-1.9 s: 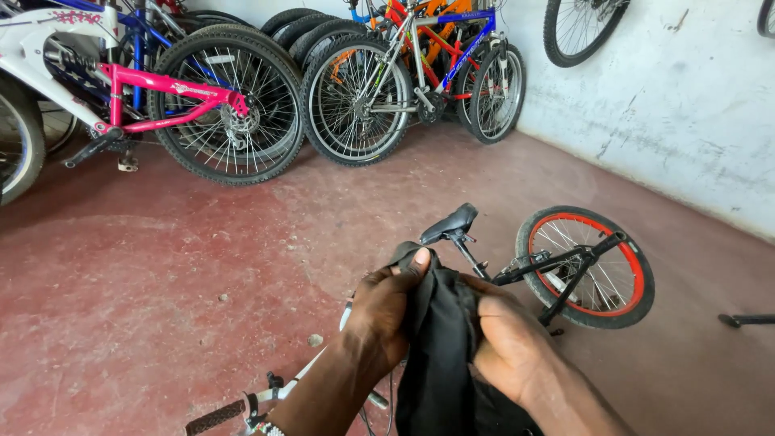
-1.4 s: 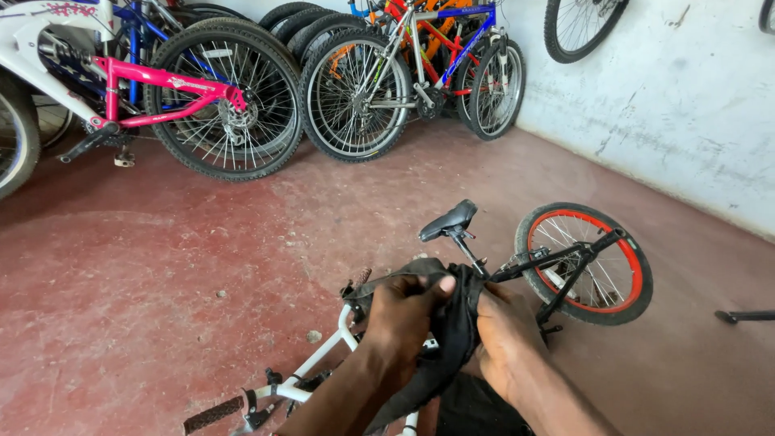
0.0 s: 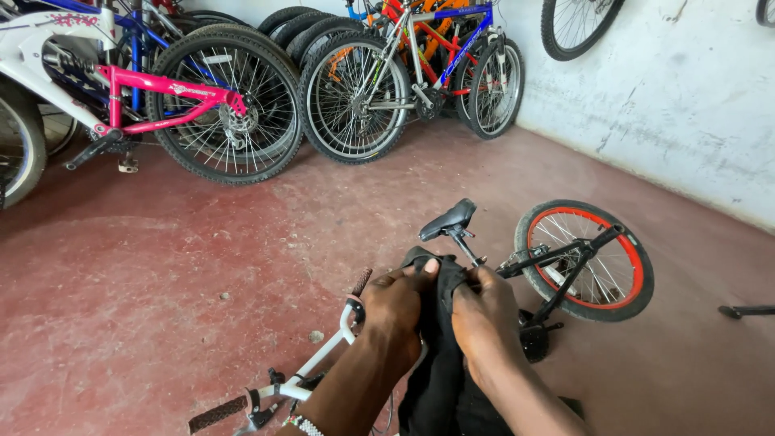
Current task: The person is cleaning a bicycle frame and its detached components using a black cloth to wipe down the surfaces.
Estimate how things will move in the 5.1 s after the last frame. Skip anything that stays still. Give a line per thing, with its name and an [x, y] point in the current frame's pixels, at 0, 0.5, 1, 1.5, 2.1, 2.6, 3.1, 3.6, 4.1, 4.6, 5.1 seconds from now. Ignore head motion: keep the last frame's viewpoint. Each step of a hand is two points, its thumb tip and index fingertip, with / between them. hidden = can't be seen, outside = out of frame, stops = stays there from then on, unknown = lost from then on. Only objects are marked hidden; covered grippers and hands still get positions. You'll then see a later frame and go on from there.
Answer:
silver ball bearing rings: hidden hidden hidden [455, 271] [455, 265] [461, 263] [445, 271] [448, 281] [446, 283] [440, 277] [434, 271]
left hand: [429, 267]/[432, 274] [446, 277]/[445, 281] [448, 292]/[444, 282] [438, 266]/[441, 276] [404, 258]/[428, 261] [422, 281]/[429, 263] [422, 276]/[428, 275] [432, 282]/[442, 285] [431, 284]/[436, 283] [437, 282]/[442, 276] [412, 273]/[430, 275]
right hand: [463, 295]/[450, 289] [478, 282]/[470, 288] [486, 285]/[475, 280] [474, 254]/[481, 258] [467, 266]/[459, 269] [475, 263]/[465, 268] [456, 300]/[450, 269] [456, 303]/[448, 263] [448, 308]/[441, 266] [461, 293]/[440, 256] [440, 296]/[429, 251]

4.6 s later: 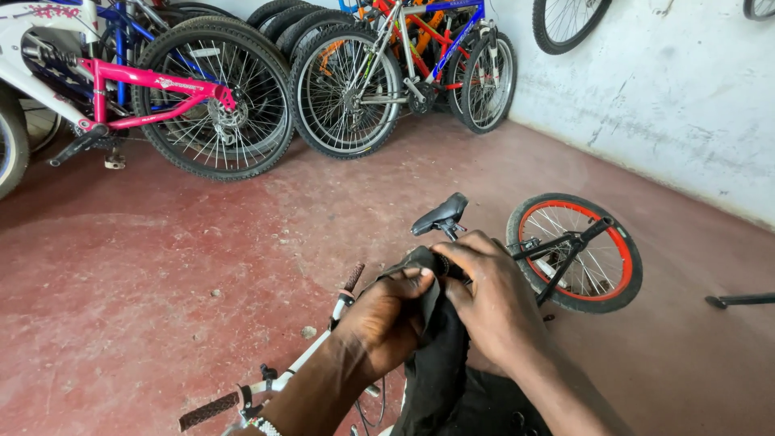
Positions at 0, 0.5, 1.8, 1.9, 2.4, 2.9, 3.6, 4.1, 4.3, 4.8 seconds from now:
black cloth: [438, 343] [418, 338] [434, 343] [431, 345] [434, 338] [413, 340] [417, 327] [424, 325] [416, 337] [411, 345]
silver ball bearing rings: [434, 271] [428, 265] [438, 269] [443, 276] [437, 270] [430, 263] [431, 260] [435, 255] [437, 259] [437, 276]
left hand: [431, 276]/[435, 270] [406, 267]/[424, 269] [409, 260]/[426, 270] [410, 259]/[428, 271] [413, 251]/[434, 271] [417, 259]/[428, 268] [394, 253]/[422, 267] [391, 265]/[430, 269] [392, 264]/[430, 269] [403, 267]/[433, 276]
right hand: [454, 287]/[434, 250] [434, 290]/[423, 245] [436, 293]/[424, 246] [444, 299]/[431, 253] [451, 296]/[424, 259] [444, 287]/[424, 235] [430, 289]/[425, 244] [433, 286]/[433, 241] [445, 290]/[430, 243] [445, 299]/[427, 252]

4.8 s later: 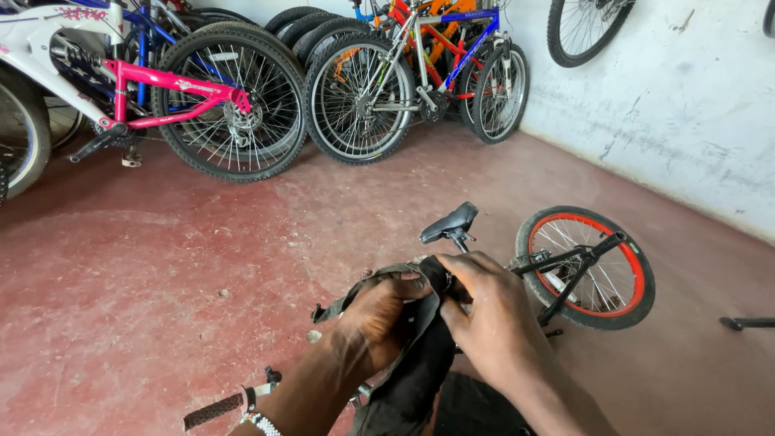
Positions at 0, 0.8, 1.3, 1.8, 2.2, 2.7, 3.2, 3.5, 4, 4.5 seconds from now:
black cloth: [419, 351] [429, 331] [431, 332] [427, 339] [426, 344] [429, 344] [419, 336] [423, 316] [412, 299] [456, 319]
silver ball bearing rings: [447, 282] [447, 266] [448, 269] [449, 278] [450, 283] [435, 281] [421, 278] [405, 254] [376, 232] hidden
left hand: [412, 272]/[443, 282] [415, 272]/[439, 280] [413, 274]/[438, 280] [411, 276]/[437, 278] [409, 276]/[434, 277] [410, 278]/[436, 279] [405, 271]/[418, 275] [387, 248]/[398, 252] [374, 239]/[383, 239] [418, 279]/[433, 280]
right hand: [455, 305]/[438, 257] [448, 289]/[441, 253] [448, 293]/[443, 256] [455, 305]/[448, 268] [450, 308]/[451, 267] [441, 308]/[437, 267] [438, 304]/[464, 262] [452, 331]/[442, 325] [455, 326]/[442, 327] [471, 266]/[479, 261]

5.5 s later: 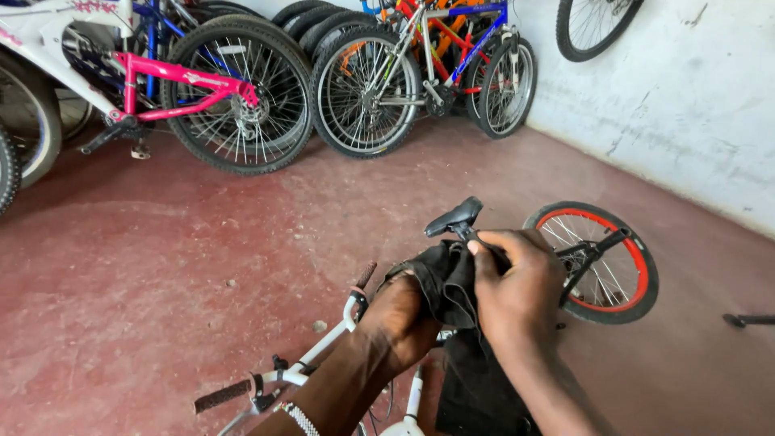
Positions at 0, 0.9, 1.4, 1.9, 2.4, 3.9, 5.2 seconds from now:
black cloth: [448, 291] [432, 289] [415, 310] [434, 325] [432, 325] [451, 334] [444, 307]
silver ball bearing rings: hidden hidden [435, 252] [454, 266] [446, 280] [469, 245] [457, 261]
left hand: [423, 283]/[443, 283] [418, 281]/[440, 269] [416, 267]/[431, 254] [439, 262]/[449, 268] [437, 267]/[455, 274] [426, 271]/[450, 266] [418, 259]/[443, 258]
right hand: [481, 253]/[482, 241] [462, 270]/[466, 258] [443, 274]/[446, 245] [466, 272]/[460, 249] [454, 285]/[449, 263] [457, 263]/[469, 236] [452, 282]/[458, 249]

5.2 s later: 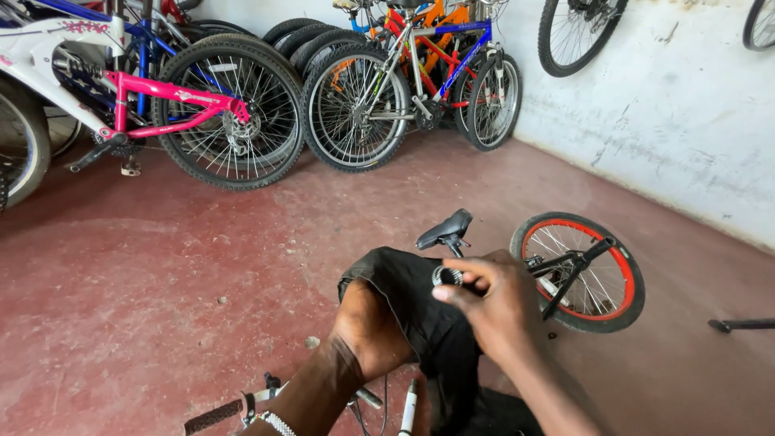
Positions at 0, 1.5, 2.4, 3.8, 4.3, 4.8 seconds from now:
black cloth: [434, 325] [425, 323] [418, 320] [439, 331] [440, 321] [439, 320]
silver ball bearing rings: [446, 277] [440, 302] [440, 297] [465, 284] stops
left hand: [407, 277]/[432, 276] [408, 276]/[435, 282] [403, 274]/[430, 284] [402, 272]/[435, 283] [423, 284]/[444, 292] [427, 286]/[448, 295]
right hand: [442, 299]/[446, 266] [450, 297]/[442, 289] [439, 313]/[439, 290] [473, 296]/[461, 292] [476, 290]/[468, 284] [482, 284]/[477, 285]

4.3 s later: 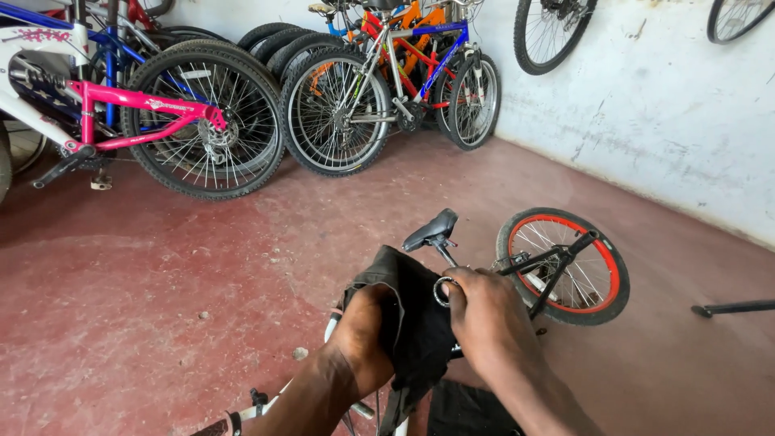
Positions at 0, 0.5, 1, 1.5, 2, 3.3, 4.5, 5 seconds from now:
black cloth: [419, 325] [419, 323] [416, 313] [416, 318] [407, 306] [421, 327] [431, 345] outside
silver ball bearing rings: [444, 292] [446, 288] [445, 281] [434, 288] [424, 275] hidden [461, 288] [482, 350]
left hand: [401, 288]/[422, 295] [405, 290]/[427, 298] [408, 293]/[430, 299] [413, 287]/[434, 292] [390, 293]/[409, 291] [401, 281]/[410, 276] [414, 303]/[437, 303] outside
right hand: [455, 291]/[447, 285] [460, 285]/[456, 286] [457, 279]/[457, 277] [439, 301]/[437, 281] [427, 295]/[420, 280] [442, 270]/[435, 259] [466, 287]/[464, 272] [486, 343]/[477, 343]

